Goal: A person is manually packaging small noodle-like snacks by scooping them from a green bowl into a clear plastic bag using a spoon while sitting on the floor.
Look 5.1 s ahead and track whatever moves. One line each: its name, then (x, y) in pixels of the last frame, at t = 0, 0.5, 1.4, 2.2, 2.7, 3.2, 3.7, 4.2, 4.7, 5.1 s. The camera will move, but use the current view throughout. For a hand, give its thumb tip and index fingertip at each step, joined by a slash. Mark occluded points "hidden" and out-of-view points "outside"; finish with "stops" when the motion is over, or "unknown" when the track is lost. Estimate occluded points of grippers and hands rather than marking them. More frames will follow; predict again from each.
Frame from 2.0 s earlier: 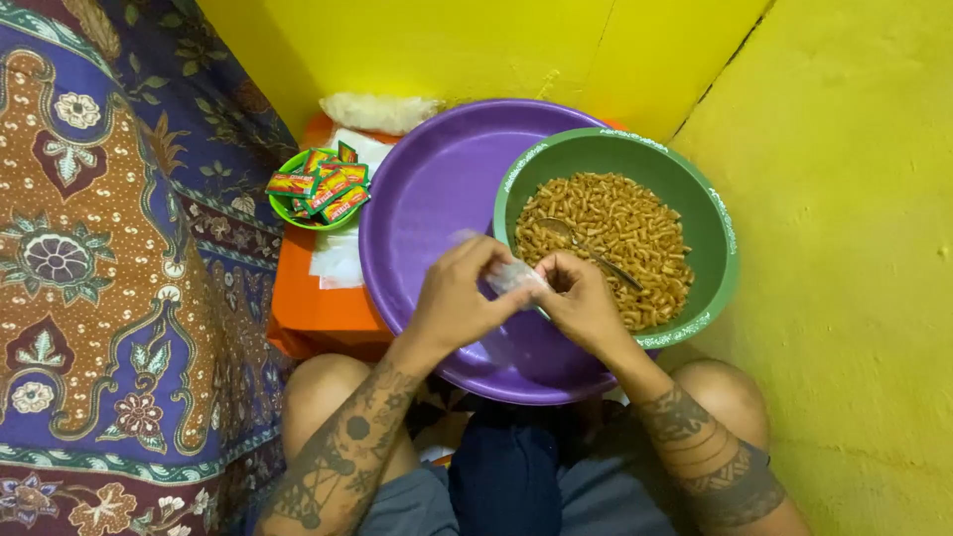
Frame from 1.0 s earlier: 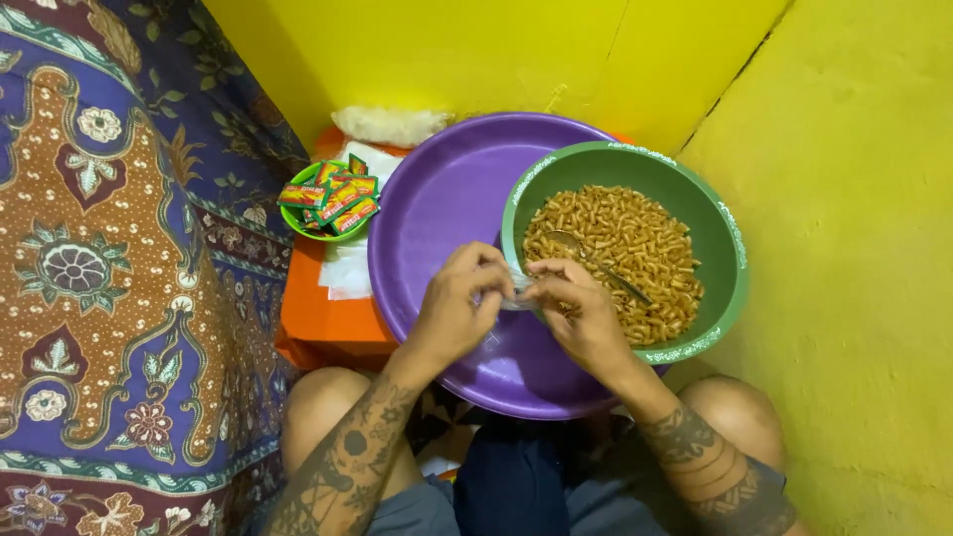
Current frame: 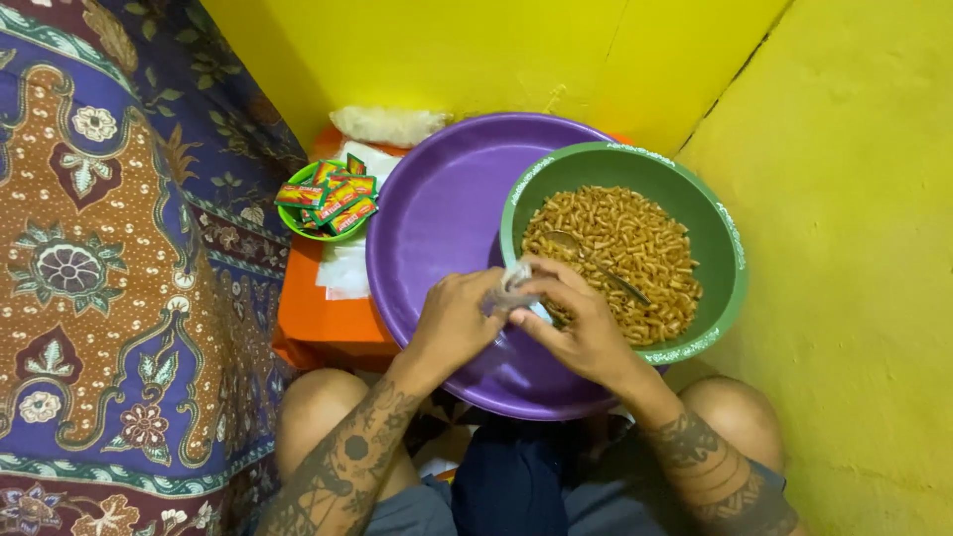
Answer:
small clear plastic bag: (512, 295) (523, 303) (513, 322) (531, 309) (521, 298) (481, 261) (496, 277) (527, 261) (526, 274) (518, 283)
metal spoon: (596, 264) (596, 264) (596, 264) (596, 264) (596, 264) (596, 267) (596, 239) (634, 215) (643, 244) (665, 251)
left hand: (503, 318)/(507, 288) (514, 326)/(518, 315) (523, 335)/(534, 297) (510, 333)/(537, 271) (514, 329)/(526, 283) (492, 292)/(474, 286) (504, 301)/(490, 290) (525, 290)/(518, 266) (526, 308)/(519, 272) (512, 311)/(511, 272)
right hand: (513, 317)/(513, 293) (538, 298)/(530, 292) (523, 330)/(517, 313) (534, 324)/(537, 284) (529, 322)/(526, 300) (635, 313)/(630, 285) (591, 252)/(603, 244) (653, 199)/(633, 205) (650, 230)/(642, 238) (695, 227)/(682, 224)

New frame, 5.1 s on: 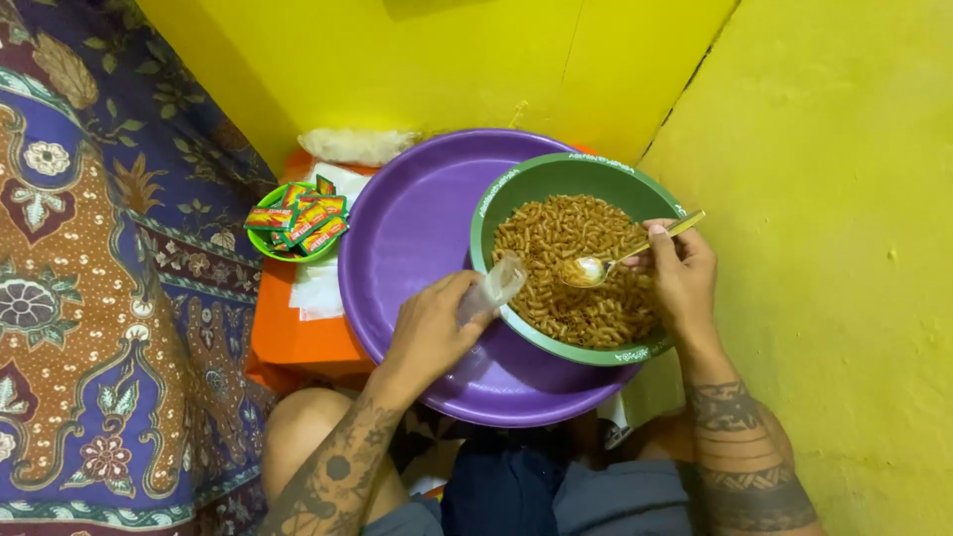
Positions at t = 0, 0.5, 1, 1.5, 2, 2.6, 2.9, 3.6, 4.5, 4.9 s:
small clear plastic bag: (490, 292) (514, 310) (521, 318) (514, 328) (514, 327) (520, 317) (513, 319) (509, 335) (512, 322) (500, 340)
metal spoon: (631, 252) (610, 265) (551, 293) (567, 294) (553, 314) (559, 300) (548, 304) (527, 326) (556, 309) (531, 328)
left hand: (486, 320)/(482, 282) (499, 337)/(504, 296) (511, 342)/(522, 302) (532, 357)/(533, 312) (513, 359)/(521, 335) (510, 370)/(516, 338) (492, 357)/(503, 328) (495, 362)/(504, 339) (500, 361)/(501, 341) (489, 380)/(501, 348)
right hand: (659, 226)/(647, 224) (631, 245)/(626, 237) (546, 288)/(546, 278) (548, 297)/(552, 321) (538, 321)/(530, 315) (557, 304)/(552, 307) (544, 315)/(541, 318) (516, 332)/(510, 334) (545, 317)/(538, 315) (515, 339)/(514, 334)

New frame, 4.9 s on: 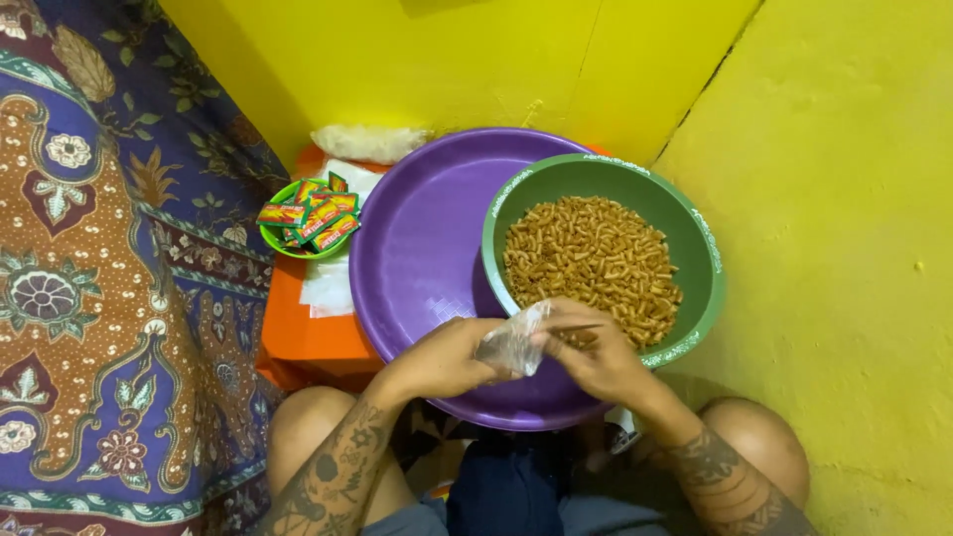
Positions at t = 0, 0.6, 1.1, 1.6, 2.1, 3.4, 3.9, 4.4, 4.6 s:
small clear plastic bag: (515, 342) (515, 337) (494, 271) (443, 245) (496, 278) (518, 313) (518, 327) (550, 301) (555, 308)
metal spoon: (548, 332) (585, 302) (649, 248) (627, 264) (655, 255) (549, 296) (552, 313) (584, 300) (593, 299)
left hand: (503, 383)/(516, 351) (463, 431)/(515, 365) (500, 307)/(490, 270) (468, 262)/(461, 262) (501, 308)/(489, 282) (512, 341)/(514, 309) (518, 345)/(522, 313) (545, 323)/(552, 284) (540, 331)/(548, 295)
right hand: (531, 342)/(530, 337) (575, 310)/(560, 307) (664, 244)/(646, 235) (631, 261)/(633, 275) (668, 247)/(654, 249) (532, 302)/(528, 297) (533, 321)/(522, 335) (566, 304)/(556, 303) (577, 295)/(568, 294)

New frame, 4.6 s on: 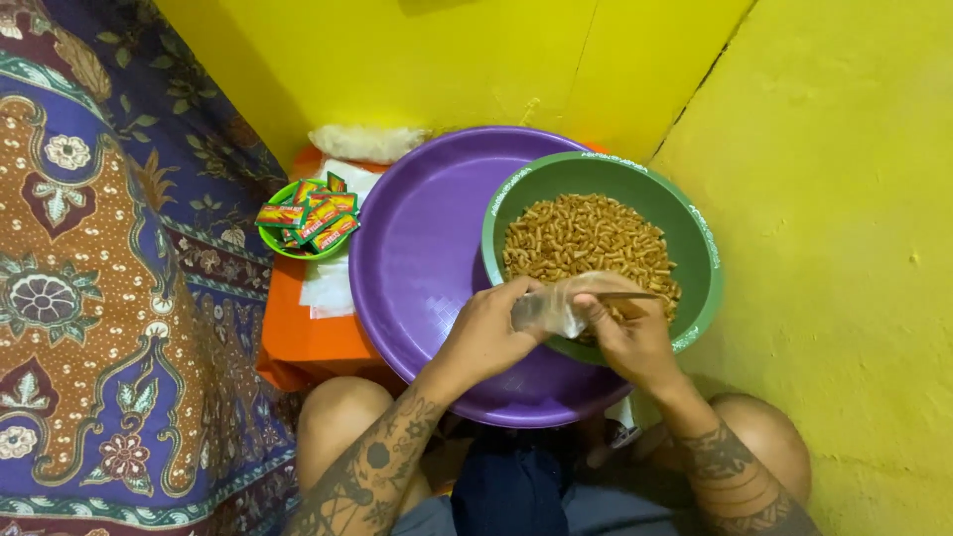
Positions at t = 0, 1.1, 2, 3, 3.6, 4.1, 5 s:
small clear plastic bag: (551, 308) (544, 306) (522, 254) (500, 266) (539, 298) (559, 329) (543, 337)
metal spoon: (588, 299) (586, 297) (665, 207) (624, 246) (618, 265) (612, 324) (571, 308)
left hand: (536, 332)/(543, 296) (527, 324)/(530, 306) (491, 291)/(502, 281) (510, 298)/(494, 283) (527, 331)/(516, 310) (549, 362)/(547, 317) (544, 379)/(539, 339)
right hand: (573, 296)/(563, 295) (579, 298)/(564, 297) (665, 195)/(646, 198) (633, 238)/(620, 243) (617, 259)/(613, 251) (600, 321)/(594, 332) (565, 317)/(561, 318)

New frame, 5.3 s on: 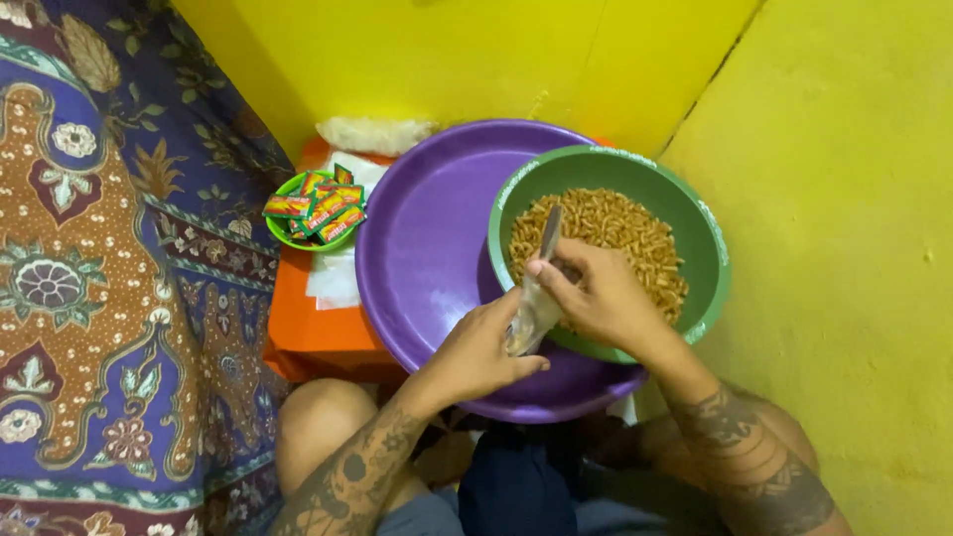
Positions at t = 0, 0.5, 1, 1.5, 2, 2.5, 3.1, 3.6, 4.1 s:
small clear plastic bag: (532, 316) (524, 298) (565, 281) (546, 303) (543, 307) (553, 277) (546, 276) (521, 270) (549, 291)
metal spoon: (541, 265) (563, 289) (612, 278) (591, 288) (590, 284) (675, 236) (648, 253) (667, 244) (614, 269)
left hand: (541, 371)/(535, 315) (523, 341)/(525, 300) (538, 335)/(535, 294) (535, 329)/(538, 314) (521, 326)/(529, 323) (528, 304)/(528, 295) (528, 302)/(530, 271) (505, 300)/(504, 276) (535, 328)/(532, 299)
right hand: (537, 273)/(533, 270) (550, 299)/(544, 290) (609, 281)/(602, 302) (581, 289)/(572, 300) (593, 289)/(578, 287) (681, 236)/(677, 232) (646, 244)/(643, 269) (677, 238)/(659, 240) (597, 268)/(595, 290)

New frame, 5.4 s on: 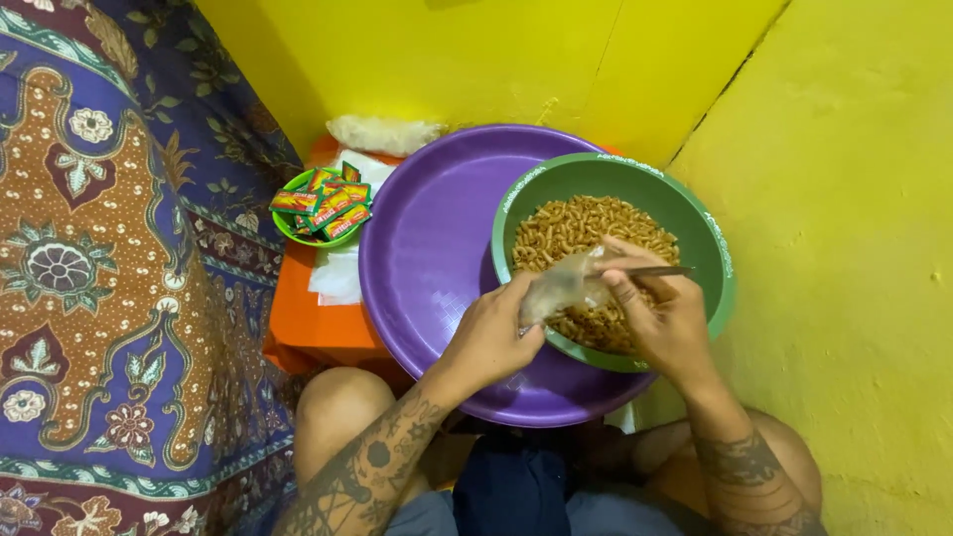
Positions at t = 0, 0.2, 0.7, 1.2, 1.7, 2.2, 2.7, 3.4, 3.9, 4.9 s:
small clear plastic bag: (563, 286) (566, 292) (569, 293) (577, 294) (572, 302) (570, 300) (567, 302) (564, 305) (559, 305) (493, 202)
metal spoon: (614, 274) (608, 280) (614, 276) (627, 272) (618, 285) (620, 287) (611, 294) (593, 298) (586, 304) (644, 267)
left hand: (536, 330)/(544, 284) (536, 333)/(546, 280) (539, 329)/(544, 284) (548, 337)/(544, 295) (542, 339)/(545, 293) (531, 330)/(540, 293) (529, 324)/(538, 296) (537, 324)/(533, 306) (532, 326)/(536, 298) (499, 248)/(490, 248)
right hand: (606, 274)/(594, 271) (591, 285)/(582, 278) (602, 278)/(596, 285) (613, 276)/(601, 291) (593, 293)/(580, 293) (592, 287)/(581, 288) (585, 292)/(572, 292) (573, 309)/(561, 304) (563, 311)/(553, 298) (636, 270)/(643, 279)

